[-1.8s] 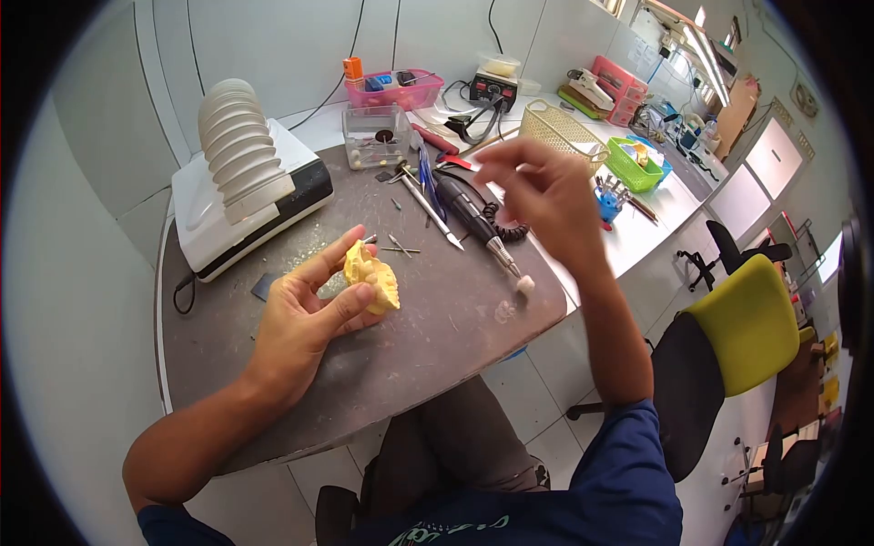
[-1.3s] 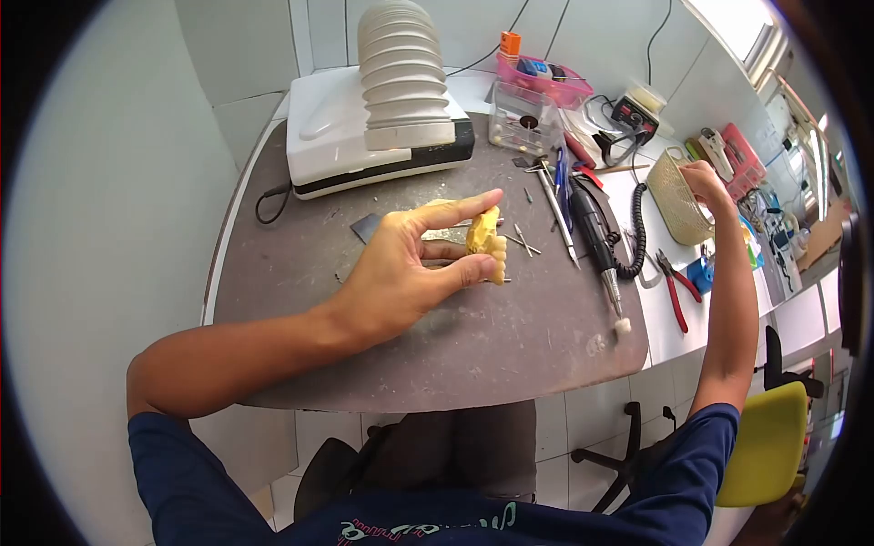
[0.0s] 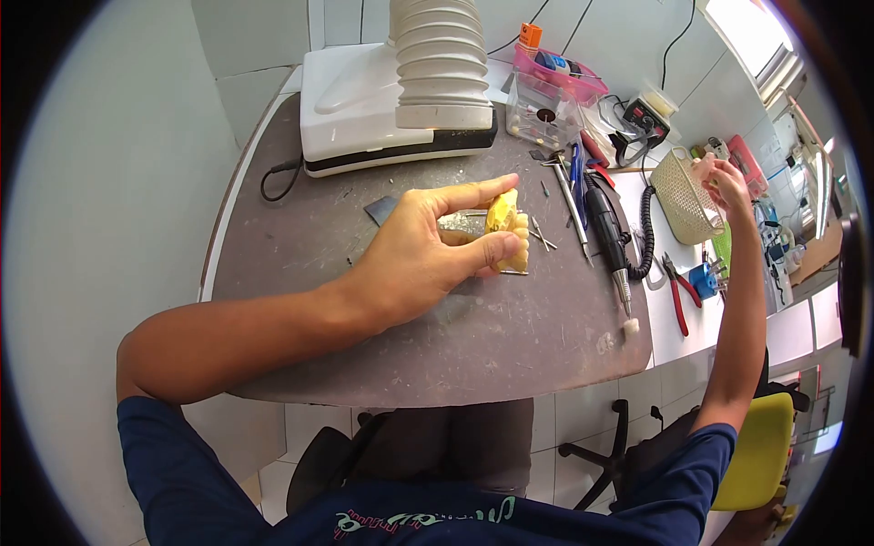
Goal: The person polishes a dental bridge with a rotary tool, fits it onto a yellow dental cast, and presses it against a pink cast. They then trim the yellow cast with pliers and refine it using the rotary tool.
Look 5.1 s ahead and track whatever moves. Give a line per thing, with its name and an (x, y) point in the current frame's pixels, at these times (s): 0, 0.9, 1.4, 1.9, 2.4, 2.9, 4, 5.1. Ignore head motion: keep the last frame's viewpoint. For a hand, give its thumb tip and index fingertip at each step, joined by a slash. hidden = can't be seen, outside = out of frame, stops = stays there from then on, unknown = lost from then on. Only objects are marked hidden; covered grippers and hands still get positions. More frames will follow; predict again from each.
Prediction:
yellow dental cast: (507, 227) (507, 219) (503, 215) (509, 227) (515, 248) (523, 263) (523, 278) (520, 293)
pink dental cast: (707, 173) (564, 288) (564, 288) (571, 286) (562, 295) (568, 261) (560, 276) (554, 289)
left hand: (523, 241)/(517, 182) (524, 242)/(520, 172) (512, 236)/(516, 163) (518, 246)/(520, 177) (525, 245)/(527, 202) (535, 259)/(539, 219) (536, 268)/(540, 236) (530, 262)/(544, 250)
right hand: (708, 164)/(704, 158) (483, 454)/(486, 408) (556, 328)/(590, 254) (580, 322)/(570, 270) (567, 314)/(577, 261) (569, 295)/(586, 221) (550, 315)/(576, 236) (550, 319)/(565, 243)

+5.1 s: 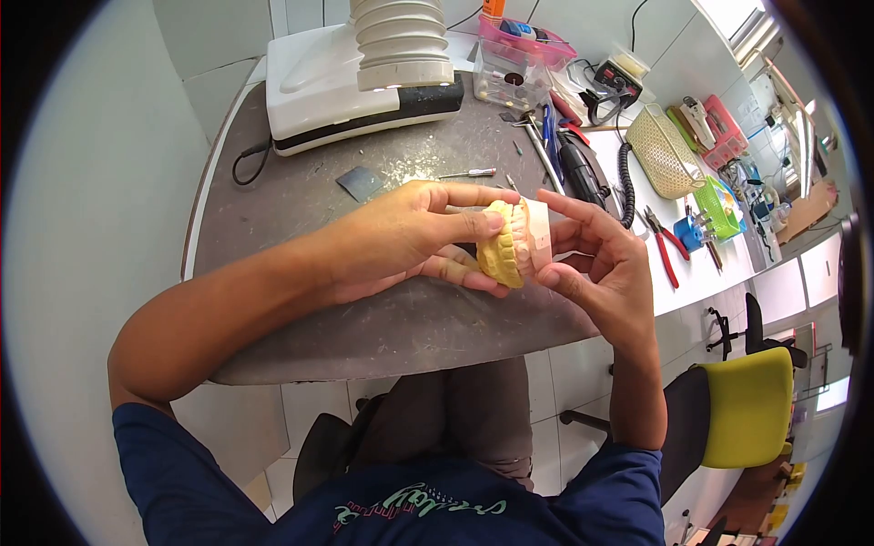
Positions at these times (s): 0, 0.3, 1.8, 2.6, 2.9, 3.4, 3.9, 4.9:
pink dental cast: (534, 238) (531, 242) (539, 244) (540, 252) (545, 253) (545, 254) (542, 254) (554, 240)
left hand: (506, 209)/(520, 202) (507, 220)/(517, 205) (522, 227)/(526, 205) (522, 225)/(519, 220) (524, 221)/(517, 230) (525, 222)/(516, 225) (522, 212)/(509, 225) (524, 209)/(512, 221)
right hand: (533, 267)/(541, 191) (532, 274)/(540, 195) (551, 245)/(539, 199) (548, 259)/(539, 208) (552, 264)/(547, 204) (552, 268)/(550, 204) (551, 258)/(549, 208) (577, 236)/(553, 195)

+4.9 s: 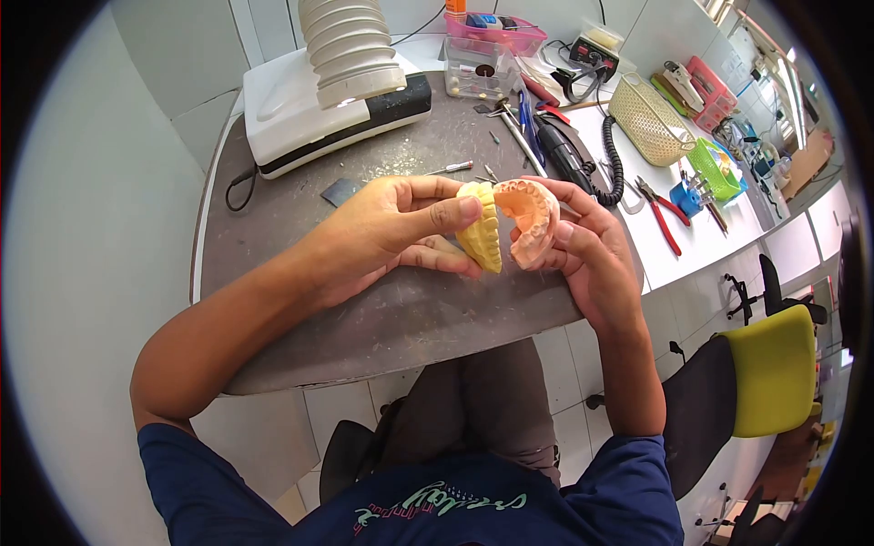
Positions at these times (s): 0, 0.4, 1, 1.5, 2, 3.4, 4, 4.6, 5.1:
yellow dental cast: (479, 227) (478, 223) (476, 211) (475, 211) (476, 214) (489, 198) (470, 181) (436, 159) (459, 165)
pink dental cast: (530, 221) (529, 222) (528, 208) (511, 218) (510, 219) (517, 228) (491, 208) (513, 222) (465, 287)
left hand: (484, 194)/(487, 209) (483, 198)/(485, 200) (473, 222)/(483, 174) (482, 236)/(486, 175) (478, 239)/(479, 170) (472, 230)/(481, 174) (473, 212)/(474, 169) (413, 134)/(438, 149) (435, 168)/(447, 131)
right hand: (551, 214)/(526, 178) (554, 217)/(524, 178) (533, 242)/(540, 171) (516, 260)/(527, 187) (512, 262)/(525, 189) (495, 268)/(532, 169) (472, 240)/(504, 133) (510, 239)/(522, 189) (507, 290)/(518, 205)

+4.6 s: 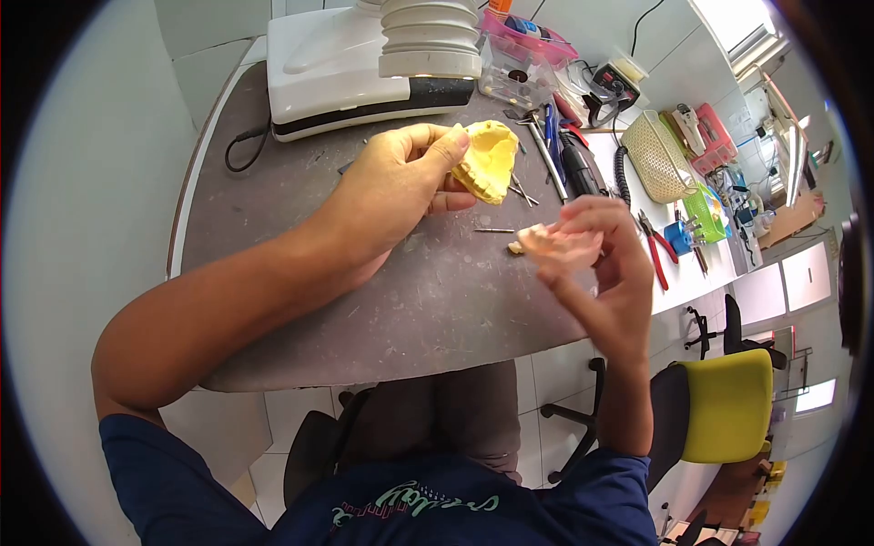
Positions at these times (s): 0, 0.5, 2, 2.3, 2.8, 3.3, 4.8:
yellow dental cast: (486, 161) (511, 174) (611, 234) (592, 239) (570, 251) (572, 256) (576, 260)
pink dental cast: (560, 246) (507, 303) (537, 226) (546, 233) (546, 240) (550, 246) (552, 257)
left hand: (474, 130)/(485, 151) (490, 172)/(503, 135) (528, 271)/(538, 175) (544, 282)/(548, 178) (547, 292)/(545, 183) (537, 304)/(560, 190) (537, 311)/(558, 199)
right hand: (549, 260)/(568, 214) (557, 315)/(568, 230) (651, 225)/(608, 196) (585, 276)/(609, 206) (544, 298)/(590, 221) (545, 302)/(591, 233) (548, 307)/(593, 242)

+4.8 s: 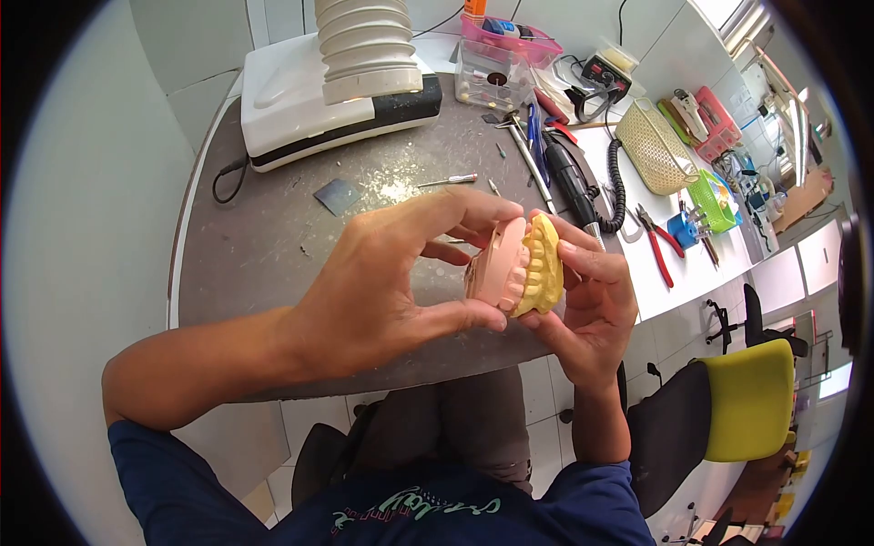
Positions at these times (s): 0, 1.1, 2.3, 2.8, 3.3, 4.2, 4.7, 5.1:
yellow dental cast: (542, 266) (536, 270) (519, 274) (510, 282) (496, 273) (500, 256) (496, 228) (453, 241)
pink dental cast: (500, 266) (493, 273) (480, 280) (475, 302) (468, 299) (479, 287) (479, 266) (449, 285)
left hand: (497, 323)/(512, 203) (491, 335)/(501, 217) (462, 323)/(503, 233) (470, 310)/(544, 243) (465, 312)/(519, 243) (482, 295)/(512, 225) (460, 278)/(507, 189) (420, 293)/(443, 207)
right hand: (516, 318)/(558, 245) (519, 324)/(547, 244) (512, 302)/(536, 244) (512, 297)/(518, 238) (503, 307)/(514, 247) (489, 297)/(518, 268) (569, 260)/(576, 244) (522, 257)/(522, 242)

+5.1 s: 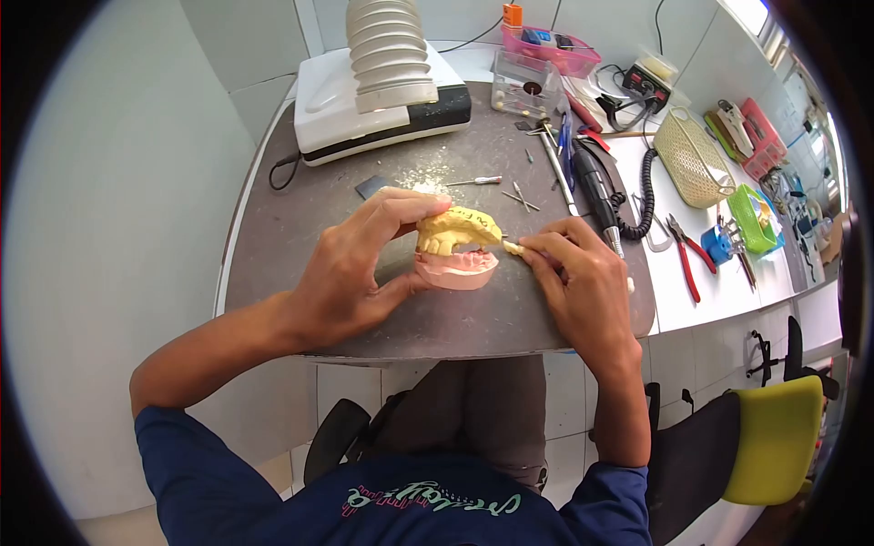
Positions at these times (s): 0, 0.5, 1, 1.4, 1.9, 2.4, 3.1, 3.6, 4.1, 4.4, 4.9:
yellow dental cast: (459, 229) (462, 248) (467, 249) (440, 247) (409, 234) (400, 256) (374, 240) (384, 276) (376, 276) (327, 235) (311, 232)
pink dental cast: (456, 269) (465, 288) (469, 286) (448, 278) (411, 258) (415, 267) (415, 267) (415, 267) (415, 267) (415, 267) (452, 242)
small ivory dental bridge: (515, 248) (513, 266) (511, 265) (510, 265) (508, 264) (511, 280) (473, 279) (379, 303) hidden hidden hidden
left hand: (430, 273)/(447, 198) (438, 290)/(452, 215) (443, 291)/(452, 217) (425, 293)/(419, 224) (391, 271)/(400, 214) (410, 284)/(407, 231) (402, 279)/(380, 209) (396, 317)/(386, 229) (326, 249)/(388, 229) (278, 232)/(332, 203) (290, 247)/(301, 199)
right hand: (533, 252)/(533, 238) (535, 275)/(539, 261) (510, 291)/(532, 247) (478, 290)/(489, 247) (527, 266)/(530, 253) (533, 265)/(528, 254) (494, 274)/(496, 258) (430, 284)/(417, 265) (405, 241)/(387, 216) (420, 240)/(427, 177) (426, 290)/(452, 187)

